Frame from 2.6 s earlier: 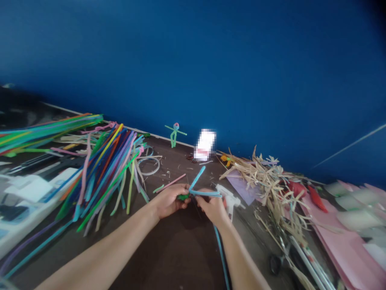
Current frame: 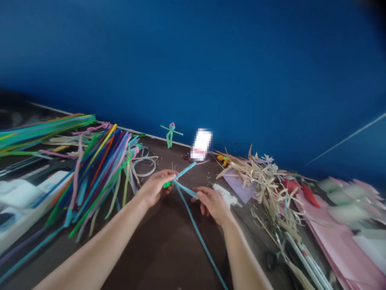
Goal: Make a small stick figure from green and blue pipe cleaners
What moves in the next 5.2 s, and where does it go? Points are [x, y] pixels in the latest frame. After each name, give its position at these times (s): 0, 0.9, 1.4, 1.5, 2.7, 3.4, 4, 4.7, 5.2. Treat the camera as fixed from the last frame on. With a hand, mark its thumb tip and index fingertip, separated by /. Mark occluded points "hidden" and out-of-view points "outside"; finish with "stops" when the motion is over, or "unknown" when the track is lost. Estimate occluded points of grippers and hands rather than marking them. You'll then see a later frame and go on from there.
green and blue pipe cleaner figure: [175, 181] [182, 189] [185, 194] [186, 192] [175, 211] [175, 214] [176, 216] [177, 217] [187, 194]
long blue pipe cleaner: [200, 235] [202, 211] stops
white hot glue gun: [226, 196] [226, 196] [226, 196] [226, 196] [223, 194] [221, 195] [236, 194] [239, 201] [239, 201]
left hand: [177, 176]/[177, 176] [184, 187]/[184, 175] [188, 194]/[197, 184] [188, 193]/[196, 186] [187, 192]/[191, 190] [188, 193]/[191, 191] [188, 194]/[194, 190] [188, 195]/[191, 194] [190, 196]/[194, 189]
right hand: [196, 194]/[193, 191] [204, 187]/[202, 184] [193, 194]/[191, 190] [194, 193]/[194, 189] [222, 206]/[226, 205] [220, 208]/[224, 206] [232, 202]/[237, 206] [192, 194]/[190, 195] [196, 193]/[194, 198]

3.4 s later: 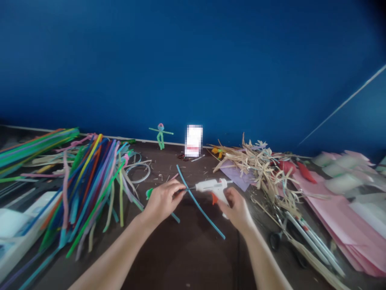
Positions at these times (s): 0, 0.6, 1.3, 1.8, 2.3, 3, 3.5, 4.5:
green and blue pipe cleaner figure: [174, 214] [175, 217] [176, 218] [183, 193] [186, 190] [189, 198] [185, 191] [191, 199]
white hot glue gun: [217, 188] [233, 184] [233, 190] stops
left hand: [184, 192]/[188, 190] [185, 192]/[190, 187] [185, 194]/[188, 192] [187, 194]/[190, 187] [186, 194]/[187, 185] [190, 197]/[185, 199] [183, 185]/[185, 187] [192, 203]/[189, 205]
right hand: [219, 200]/[223, 198] [231, 192]/[236, 196] [189, 192]/[187, 193] [192, 190]/[192, 195] [208, 178]/[209, 183] [192, 200]/[190, 197] [205, 182]/[195, 189] [194, 206]/[194, 208]

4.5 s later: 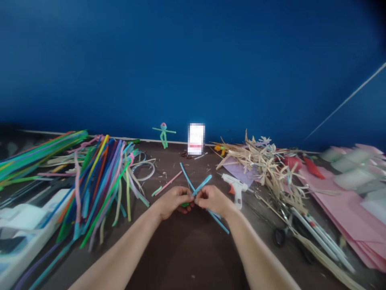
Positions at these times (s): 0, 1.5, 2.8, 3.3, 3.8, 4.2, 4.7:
green and blue pipe cleaner figure: [194, 196] [171, 175] [188, 186] stops
long blue pipe cleaner: [209, 210] [201, 201] hidden hidden hidden hidden hidden
left hand: [195, 199]/[193, 201] [170, 172]/[171, 174] [185, 186]/[187, 186] [186, 188]/[187, 187] stops
right hand: [198, 202]/[197, 204] [201, 201]/[198, 200] [198, 189]/[196, 199] [197, 191]/[190, 190] [199, 191]/[191, 189] [202, 189]/[193, 187] [203, 189]/[195, 185]

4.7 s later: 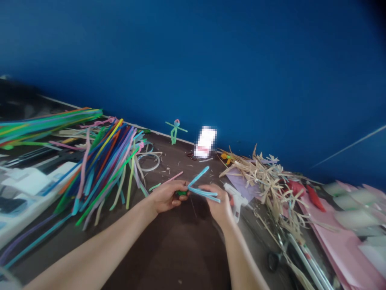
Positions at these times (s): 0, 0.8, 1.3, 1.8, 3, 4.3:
right hand: [206, 193]/[199, 188] [201, 193]/[196, 190] [199, 192]/[198, 194] [200, 192]/[198, 194] [196, 195]/[193, 191] [197, 195]/[192, 196]

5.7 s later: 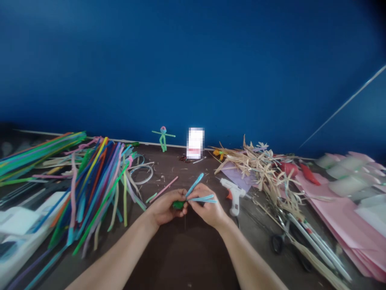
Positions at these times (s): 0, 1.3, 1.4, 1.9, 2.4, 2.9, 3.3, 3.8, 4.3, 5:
green and blue pipe cleaner figure: [186, 199] [187, 194] [187, 193] [186, 191] [189, 194] [191, 209] [190, 202] [187, 191] [187, 192] [189, 196]
long blue pipe cleaner: hidden [247, 238] [247, 237] [195, 199] [209, 214] [226, 232] [216, 231] [205, 214] [197, 202] [209, 216]
left hand: [187, 199]/[186, 197] [189, 195]/[187, 198] [189, 195]/[187, 197] [185, 195]/[185, 197] [185, 199]/[187, 202] [186, 212]/[190, 212] [191, 204]/[191, 205] [190, 193]/[188, 194] [187, 193]/[187, 195] [186, 201]/[190, 202]
right hand: [191, 200]/[187, 201] [191, 197]/[189, 202] [191, 197]/[188, 202] [198, 200]/[193, 198] [195, 197]/[192, 198] [193, 211]/[196, 215] [192, 198]/[194, 196] [192, 194]/[189, 201] [195, 201]/[190, 199] [196, 197]/[192, 197]

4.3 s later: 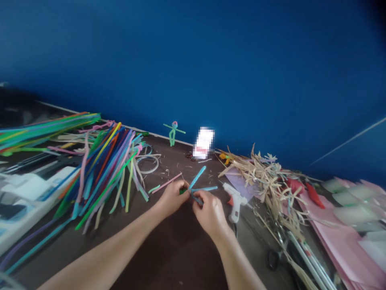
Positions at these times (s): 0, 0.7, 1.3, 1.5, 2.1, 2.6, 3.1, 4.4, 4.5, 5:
green and blue pipe cleaner figure: [190, 189] [192, 194] [195, 203] [195, 203] [190, 188] [190, 193] [191, 200] [189, 195] [189, 195] [190, 202]
long blue pipe cleaner: [198, 201] [210, 217] [222, 235] [221, 234] hidden hidden [222, 234] [250, 239] [248, 235] [219, 237]
left hand: [190, 191]/[190, 193] [189, 198]/[192, 200] [194, 206]/[195, 207] [195, 206]/[196, 207] [192, 190]/[190, 192] [188, 197]/[189, 197] [192, 205]/[192, 206] [187, 200]/[188, 200] [187, 199]/[188, 200] [191, 207]/[191, 206]
right hand: [197, 201]/[193, 197] [199, 196]/[195, 195] [198, 204]/[200, 209] [198, 204]/[199, 209] [194, 195]/[192, 206] [200, 195]/[196, 194] [194, 202]/[195, 209] [197, 204]/[192, 201] [196, 202]/[192, 200] [196, 206]/[194, 208]

